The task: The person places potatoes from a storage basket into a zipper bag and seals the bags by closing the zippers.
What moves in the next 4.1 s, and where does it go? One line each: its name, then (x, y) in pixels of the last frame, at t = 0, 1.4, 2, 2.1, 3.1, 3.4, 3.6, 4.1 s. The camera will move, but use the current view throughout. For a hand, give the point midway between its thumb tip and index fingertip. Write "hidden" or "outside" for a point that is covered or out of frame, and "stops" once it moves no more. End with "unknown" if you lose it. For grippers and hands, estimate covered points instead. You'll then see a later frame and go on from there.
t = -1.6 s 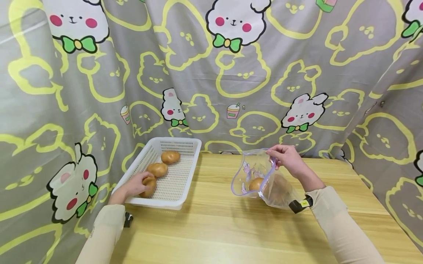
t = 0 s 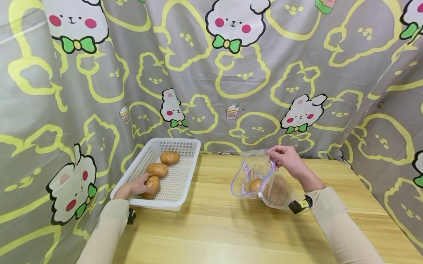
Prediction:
brown potato: (151, 187) (172, 166) (198, 173) (204, 174) (244, 177) (246, 175) (244, 174) (250, 176)
left hand: (152, 184) (173, 165) (199, 170) (205, 172) (243, 175) (246, 174) (245, 172) (250, 175)

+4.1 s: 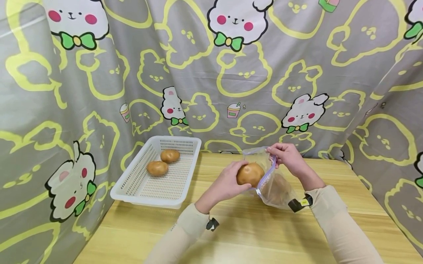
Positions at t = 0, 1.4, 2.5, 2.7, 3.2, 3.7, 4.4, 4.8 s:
brown potato: (251, 175) (257, 168) (264, 173) stops
left hand: (250, 175) (254, 166) (207, 153) (194, 155) (177, 162) (168, 167) (162, 169) (161, 169)

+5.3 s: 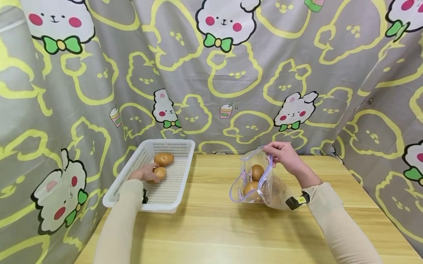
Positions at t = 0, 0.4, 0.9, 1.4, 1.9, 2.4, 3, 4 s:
brown potato: (157, 175) (161, 167) (169, 158) (185, 155) (215, 169) (238, 174) (248, 179) (253, 179)
left hand: (158, 174) (162, 169) (170, 159) (187, 155) (218, 168) (243, 175) (253, 178) (260, 182)

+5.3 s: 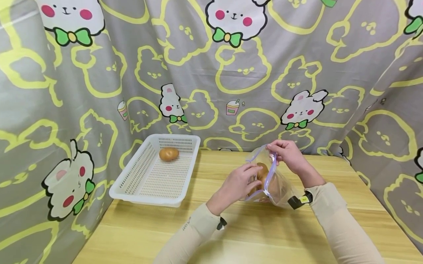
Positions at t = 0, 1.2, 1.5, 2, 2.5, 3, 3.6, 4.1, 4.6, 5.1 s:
brown potato: (169, 154) (169, 154) (169, 154) (171, 153) (172, 153) (171, 154) (173, 154) (173, 161) (174, 166) (173, 160)
left hand: (264, 176) (210, 146) (196, 142) (181, 147) (173, 154) (170, 155) (173, 155) (173, 156) (175, 166) (176, 159)

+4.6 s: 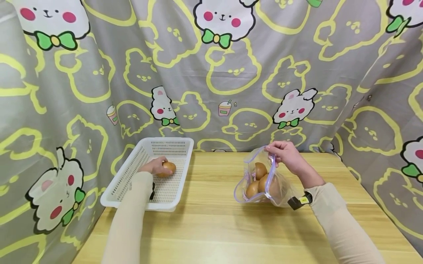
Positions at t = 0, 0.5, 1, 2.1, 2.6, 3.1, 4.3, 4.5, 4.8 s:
brown potato: (167, 169) (166, 163) (177, 147) (229, 164) (245, 171) (250, 173) (256, 172) (257, 172) (262, 171)
left hand: (169, 169) (169, 162) (178, 146) (232, 161) (247, 170) (251, 173) (257, 173) (258, 172) (256, 169)

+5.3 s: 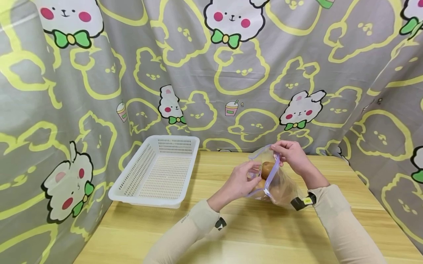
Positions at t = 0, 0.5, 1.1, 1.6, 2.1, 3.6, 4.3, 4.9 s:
clear zipper bag with purple seal: (271, 177) (272, 177) (272, 177) (272, 179) (252, 177) (254, 176) stops
left hand: (263, 173) (265, 184) (269, 188) (254, 181) (233, 156) (214, 147) (219, 149) (222, 153)
right hand: (273, 149) (273, 148) (273, 147) (272, 147) (272, 147) (295, 147) (240, 152) (228, 151)

